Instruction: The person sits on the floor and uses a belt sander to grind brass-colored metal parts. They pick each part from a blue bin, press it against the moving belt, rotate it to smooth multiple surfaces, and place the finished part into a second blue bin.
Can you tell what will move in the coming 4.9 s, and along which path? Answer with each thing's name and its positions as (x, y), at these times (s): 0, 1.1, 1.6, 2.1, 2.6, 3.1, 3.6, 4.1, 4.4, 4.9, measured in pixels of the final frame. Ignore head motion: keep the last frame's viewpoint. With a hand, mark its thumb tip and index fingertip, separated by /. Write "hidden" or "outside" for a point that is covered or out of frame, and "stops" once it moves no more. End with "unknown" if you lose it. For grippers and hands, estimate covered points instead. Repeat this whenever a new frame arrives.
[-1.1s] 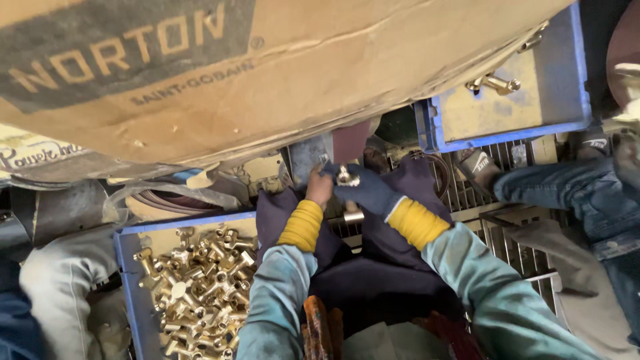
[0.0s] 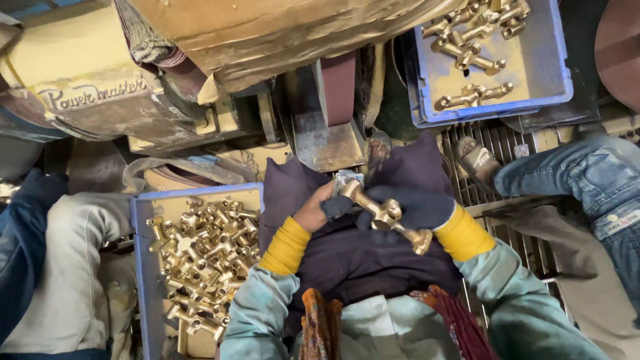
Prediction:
brass faucet body: (386, 214) (374, 101) (373, 117) (381, 136) (403, 156) (380, 117) (371, 102) (377, 121) (377, 126) (389, 189)
small gray pad: (346, 181) hidden hidden (339, 138) (351, 169) (342, 132) hidden hidden hidden (343, 173)
left hand: (349, 199)/(358, 180) (349, 156)/(348, 139) (345, 145)/(347, 135) (348, 151)/(349, 143) (359, 186)/(351, 161) (351, 147)/(350, 132) (349, 145)/(352, 137) (346, 146)/(346, 133) (349, 137)/(352, 141) (357, 196)/(350, 171)
right hand: (383, 213)/(369, 194) (367, 99)/(366, 104) (361, 121)/(364, 118) (366, 150)/(370, 135) (424, 133)/(410, 140) (380, 123)/(376, 108) (367, 98)/(363, 103) (379, 113)/(370, 114) (380, 114)/(365, 119) (388, 188)/(390, 173)

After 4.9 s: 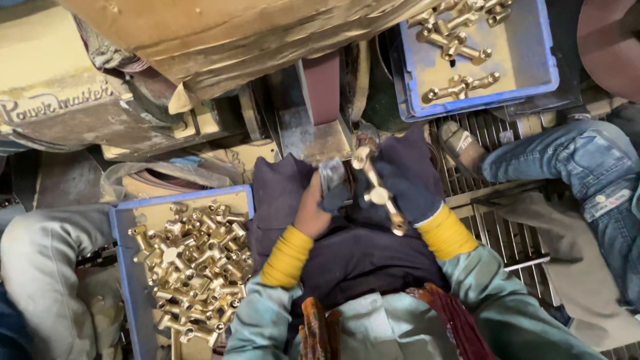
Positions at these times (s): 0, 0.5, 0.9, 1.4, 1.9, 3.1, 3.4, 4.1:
brass faucet body: (378, 193) (380, 172) (370, 106) (365, 96) (368, 115) (387, 152) (372, 118) (367, 106)
small gray pad: (332, 175) (329, 160) (331, 127) hidden hidden (340, 155) (333, 131) hidden
left hand: (346, 198)/(339, 172) (339, 182)/(341, 162) (344, 138)/(343, 124) (341, 144)/(346, 134) (338, 128)/(339, 128) (351, 175)/(342, 147) (342, 146)/(338, 132) (344, 142)/(346, 140)
right hand: (376, 192)/(378, 177) (387, 192)/(381, 162) (369, 109)/(364, 95) (356, 91)/(352, 89) (348, 124)/(349, 117) (403, 156)/(387, 135) (372, 124)/(368, 110) (366, 101)/(362, 101)

